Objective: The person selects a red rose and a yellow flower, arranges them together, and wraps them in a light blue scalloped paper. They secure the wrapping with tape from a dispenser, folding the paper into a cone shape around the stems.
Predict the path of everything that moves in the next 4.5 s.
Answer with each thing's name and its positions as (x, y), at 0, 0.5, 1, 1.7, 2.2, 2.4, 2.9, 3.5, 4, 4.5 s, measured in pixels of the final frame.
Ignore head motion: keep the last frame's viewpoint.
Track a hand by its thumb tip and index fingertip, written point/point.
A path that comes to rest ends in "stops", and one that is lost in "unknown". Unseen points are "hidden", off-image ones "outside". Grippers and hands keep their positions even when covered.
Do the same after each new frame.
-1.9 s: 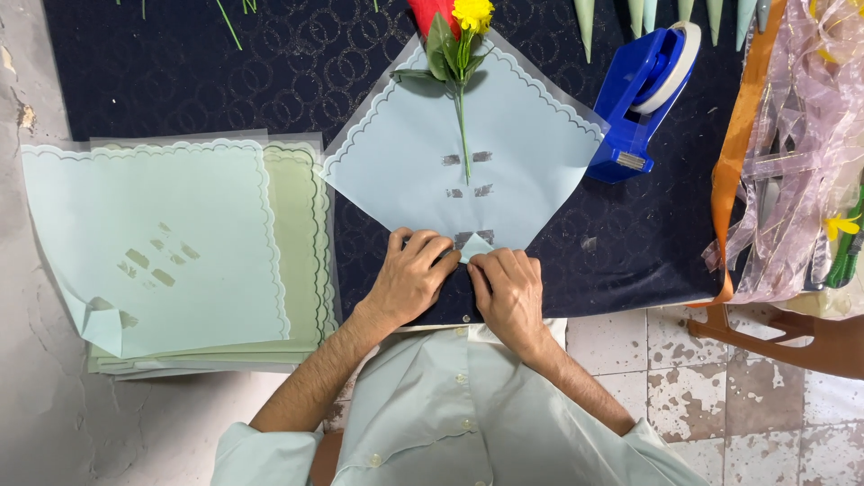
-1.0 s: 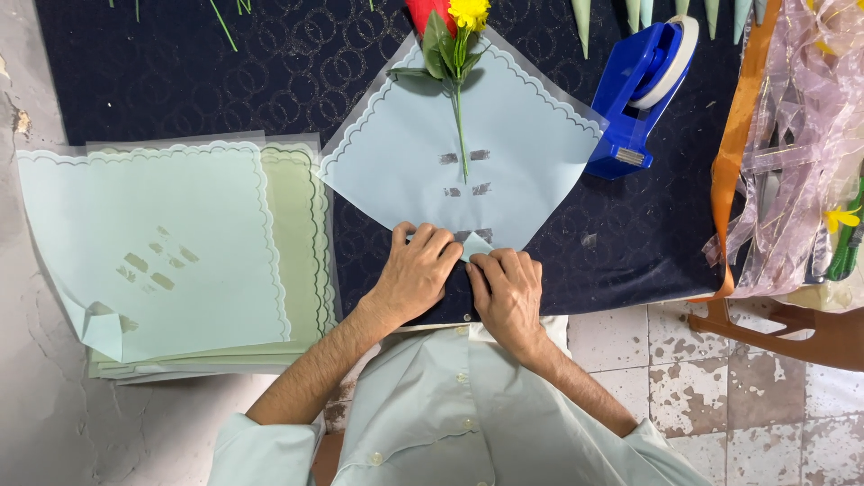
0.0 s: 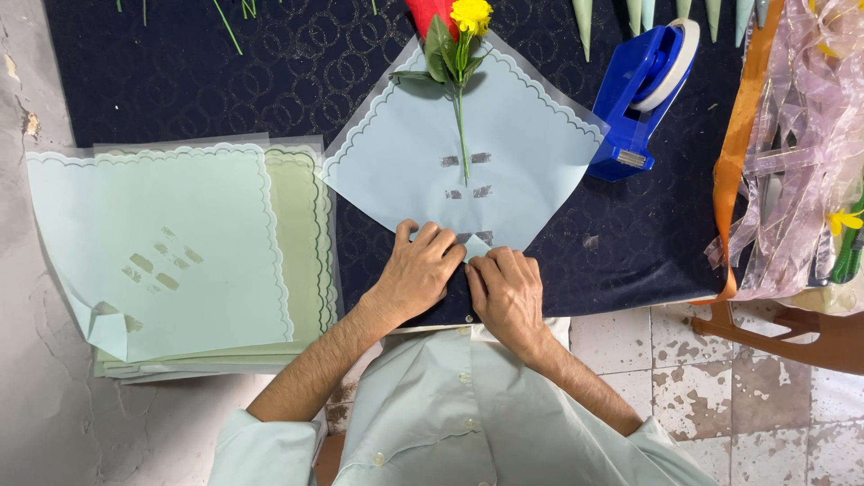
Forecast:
light blue scalloped wrapping paper: (466, 154) (465, 154) (465, 154) (470, 152) (473, 150) (473, 150) (479, 152) (485, 152) stops
left hand: (446, 256)/(457, 256) (450, 251)/(457, 253) (453, 254)/(459, 251) (454, 247)/(460, 250) (461, 240)/(463, 245) (461, 240)/(460, 247) (467, 244)/(465, 245) (465, 241)/(470, 245) (467, 239)/(471, 242) (474, 239)/(479, 238)

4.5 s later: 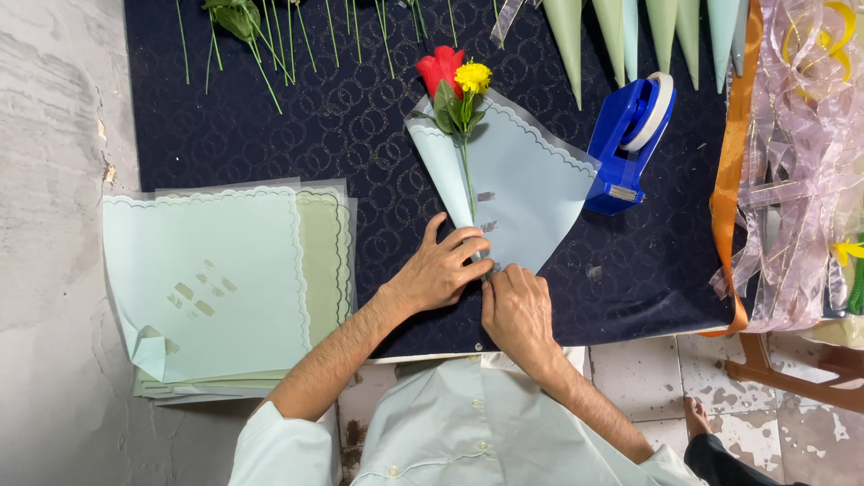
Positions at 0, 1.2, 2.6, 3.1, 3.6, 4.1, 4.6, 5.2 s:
light blue scalloped wrapping paper: (491, 188) (509, 189) (520, 193) (520, 194) (524, 195) (522, 196) (531, 197) (518, 193)
red rose and yellow flower bunch: (455, 99) (455, 99) (466, 77) (468, 77) (464, 80) (461, 80) (473, 93) (464, 92)
left hand: (480, 267)/(485, 267) (445, 127)/(432, 103) (493, 123)/(503, 97) (507, 124)/(514, 103) (487, 119)/(492, 105) (485, 115)/(493, 107) (508, 171)/(516, 163) (473, 244)/(491, 240)

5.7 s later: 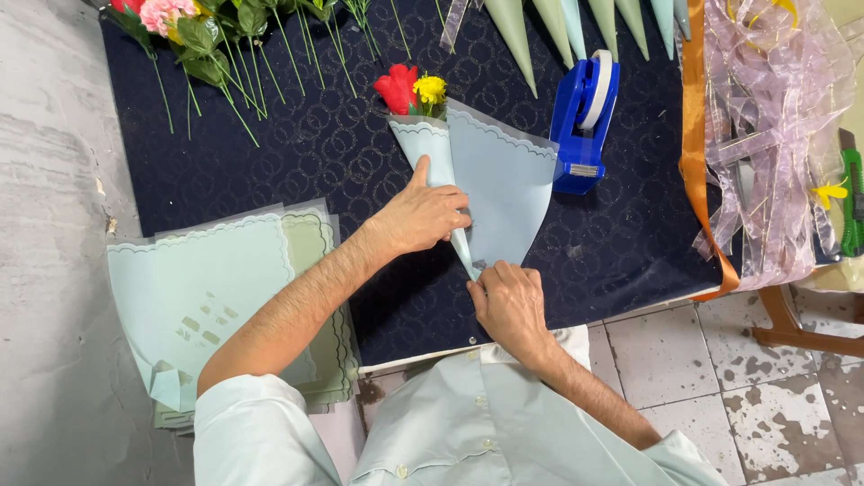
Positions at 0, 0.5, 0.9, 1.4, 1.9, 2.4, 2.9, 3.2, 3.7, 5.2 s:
piece of clear tape: hidden hidden hidden hidden (584, 162) (572, 185) (510, 250) (470, 271) (470, 271) hidden
left hand: (445, 237)/(459, 226) (448, 227)/(458, 229) (444, 222)/(458, 231) (440, 223)/(456, 231) (438, 224)/(456, 232) (442, 221)/(456, 229) stops
right hand: (470, 287)/(485, 293) (473, 295)/(486, 299) (508, 277)/(512, 270) (580, 151)/(580, 155) (586, 157)/(589, 163) (570, 187)/(569, 194) (512, 244)/(512, 243) (472, 277)/(478, 278) (474, 284)/(471, 258) (476, 279)/(475, 268)

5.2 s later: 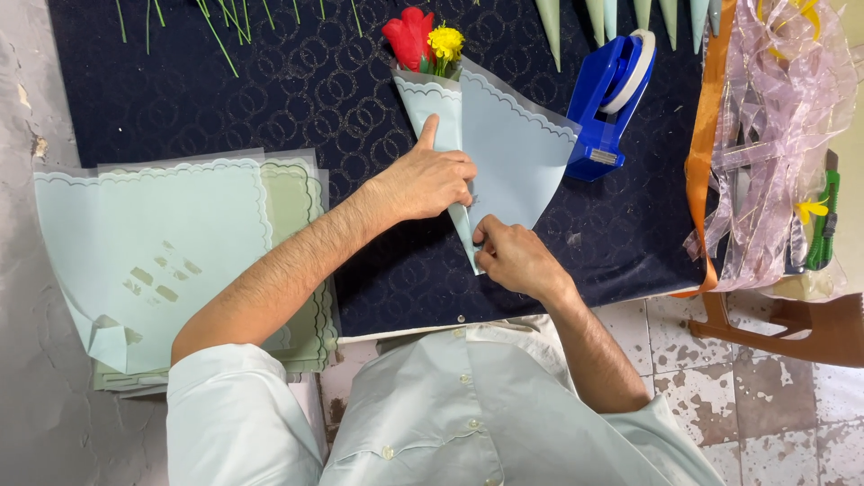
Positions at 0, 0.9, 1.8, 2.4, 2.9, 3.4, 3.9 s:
light blue scalloped wrapping paper: (483, 159) (484, 159) (485, 160) (489, 164) (467, 176) (429, 175) (439, 186)
red rose and yellow flower bunch: (427, 50) (427, 49) (428, 48) (429, 49) (440, 50) (448, 52) (438, 60)
left hand: (453, 188)/(461, 199) (453, 187)/(460, 200) (446, 189)/(463, 206) (445, 193)/(476, 174) (451, 174)/(413, 111) (449, 189)/(421, 118) (409, 195)/(422, 170)
right hand: (479, 259)/(479, 246) (479, 254)/(482, 257) (484, 261)/(495, 250) (534, 211)/(563, 183) (484, 233)/(518, 193) (449, 181)/(445, 155) (451, 123)/(435, 84)

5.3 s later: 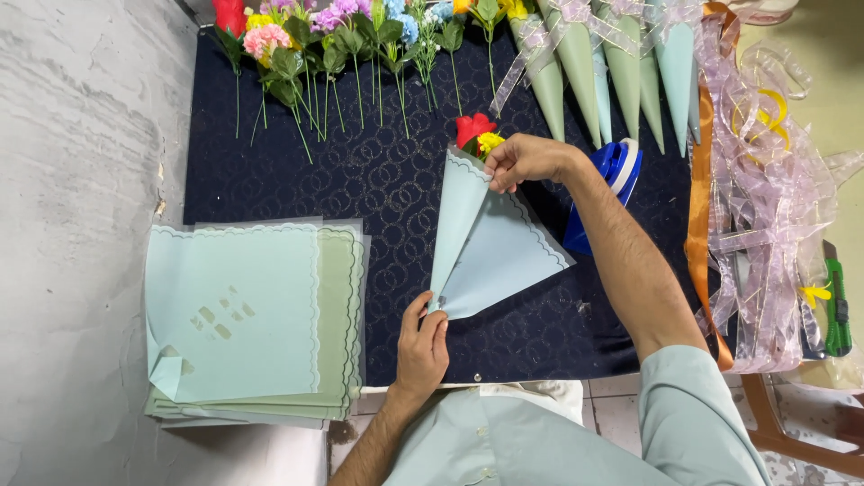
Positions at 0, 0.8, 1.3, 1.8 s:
light blue scalloped wrapping paper: (479, 240) (458, 223) (438, 230) (427, 233)
left hand: (441, 321)/(445, 319) (411, 319)/(421, 310) (393, 313)/(399, 303) (390, 307)/(391, 303)
right hand: (490, 195)/(485, 185) (487, 201)/(497, 199) (486, 174)/(475, 183) (473, 191)/(472, 186)

